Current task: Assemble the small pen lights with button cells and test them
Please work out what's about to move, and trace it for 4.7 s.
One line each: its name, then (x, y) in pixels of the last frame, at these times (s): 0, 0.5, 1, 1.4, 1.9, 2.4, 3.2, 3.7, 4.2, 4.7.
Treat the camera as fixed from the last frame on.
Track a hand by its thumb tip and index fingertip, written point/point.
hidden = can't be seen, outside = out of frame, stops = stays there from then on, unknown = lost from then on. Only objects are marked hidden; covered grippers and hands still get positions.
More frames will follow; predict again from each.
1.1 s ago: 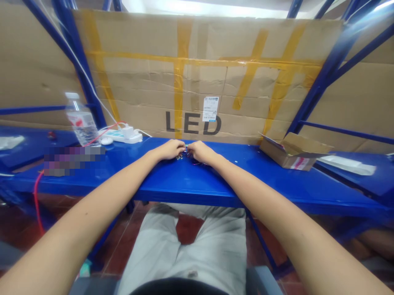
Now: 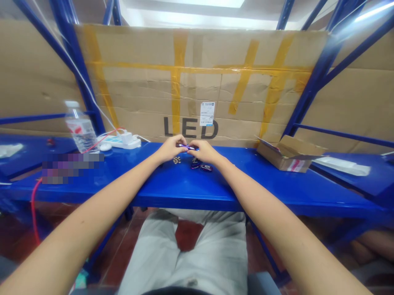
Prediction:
left hand: (188, 149)/(185, 146) (185, 135)/(187, 138) (172, 124)/(188, 134) stops
right hand: (188, 151)/(188, 150) (191, 148)/(188, 147) (186, 150)/(179, 145) stops

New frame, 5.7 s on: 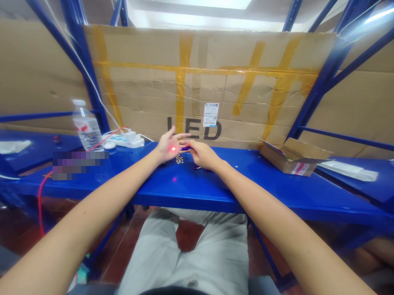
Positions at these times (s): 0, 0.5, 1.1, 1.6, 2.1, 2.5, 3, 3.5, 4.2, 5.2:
silver pen light: hidden hidden hidden hidden hidden hidden hidden hidden (197, 146) (190, 155)
left hand: (174, 125)/(191, 135) (175, 124)/(191, 135) (190, 141)/(186, 144) (184, 146)/(184, 147) (183, 153)/(182, 152) (182, 153)/(180, 152) (173, 149)/(173, 149) (169, 162)/(173, 154) (176, 151)/(181, 152) (174, 156)/(177, 157)
right hand: (189, 150)/(180, 145) (189, 150)/(181, 145) (195, 146)/(190, 143) (198, 148)/(195, 142) (201, 150)/(198, 151) (194, 153)/(194, 159) (200, 149)/(199, 154) (201, 149)/(198, 152) (196, 151)/(196, 151) (189, 163)/(187, 162)

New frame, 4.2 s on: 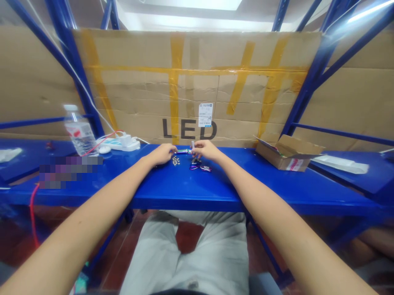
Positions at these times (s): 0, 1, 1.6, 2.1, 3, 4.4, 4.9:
silver pen light: (193, 147) (186, 156) (186, 157) (188, 149) (191, 147) stops
left hand: (172, 153)/(177, 154) (170, 158)/(174, 159) (169, 160)/(171, 161) (184, 147)/(185, 148) (190, 149)/(190, 148) (183, 150)/(185, 150) (182, 150)/(184, 150)
right hand: (192, 152)/(192, 152) (185, 164)/(183, 163) (187, 165)/(185, 164) (193, 154)/(189, 154) (193, 149)/(188, 150) stops

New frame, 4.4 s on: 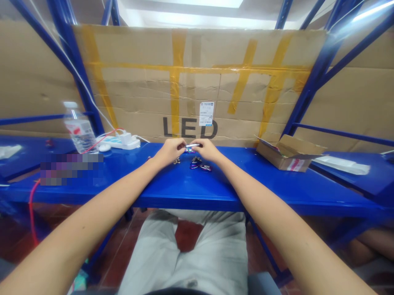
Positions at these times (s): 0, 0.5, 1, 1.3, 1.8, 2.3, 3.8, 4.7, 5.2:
left hand: (183, 148)/(185, 148) (183, 148)/(185, 149) (189, 140)/(189, 138) (192, 142)/(191, 140) (191, 144)/(193, 141) (173, 147)/(176, 148) (184, 145)/(185, 146) (164, 156)/(167, 156) (165, 159)/(166, 159)

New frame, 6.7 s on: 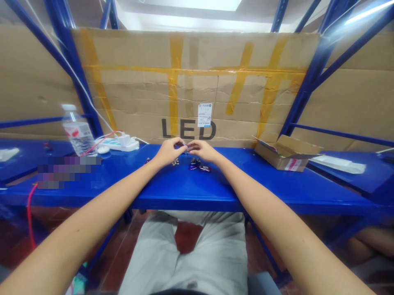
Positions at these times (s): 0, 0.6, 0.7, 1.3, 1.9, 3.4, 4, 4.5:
left hand: (186, 147)/(185, 147) (183, 144)/(183, 143) (185, 145)/(184, 146) (187, 149)/(188, 150) (191, 149)/(189, 152) (188, 150)/(188, 153) (189, 151)/(190, 155) (186, 150)/(188, 149)
right hand: (189, 153)/(187, 147) (200, 164)/(201, 163) (200, 165)/(200, 163) (195, 146)/(195, 143) (192, 150)/(192, 148) (189, 152)/(193, 151) (196, 155)/(197, 151) (196, 152)/(201, 154)

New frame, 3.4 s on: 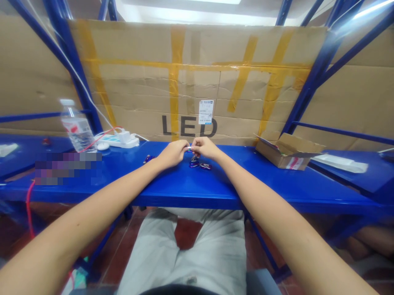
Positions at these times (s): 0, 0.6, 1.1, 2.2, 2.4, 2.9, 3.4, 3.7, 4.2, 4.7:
silver pen light: (188, 147) (190, 148) (185, 147) (187, 149) (187, 149) (183, 145) (178, 150) (179, 152) stops
small metal carabiner clip: hidden hidden (205, 166) (205, 166) (205, 167) (199, 148) (187, 154) (185, 156) stops
left hand: (188, 147)/(189, 151) (190, 149)/(191, 153) (187, 147)/(189, 146) (189, 152)/(189, 153) (188, 152)/(188, 153) (185, 145)/(187, 147) (179, 151)/(181, 151) (182, 155)/(183, 156) (182, 155)/(185, 155) (183, 159)/(183, 157)
right hand: (190, 149)/(194, 149) (197, 152)/(198, 149) (197, 150)/(202, 151) (209, 160)/(209, 161) (203, 165)/(205, 164) (196, 148)/(196, 151) (190, 156)/(185, 155) (190, 156)/(185, 160) (190, 159)/(185, 160) (192, 158)/(188, 160)

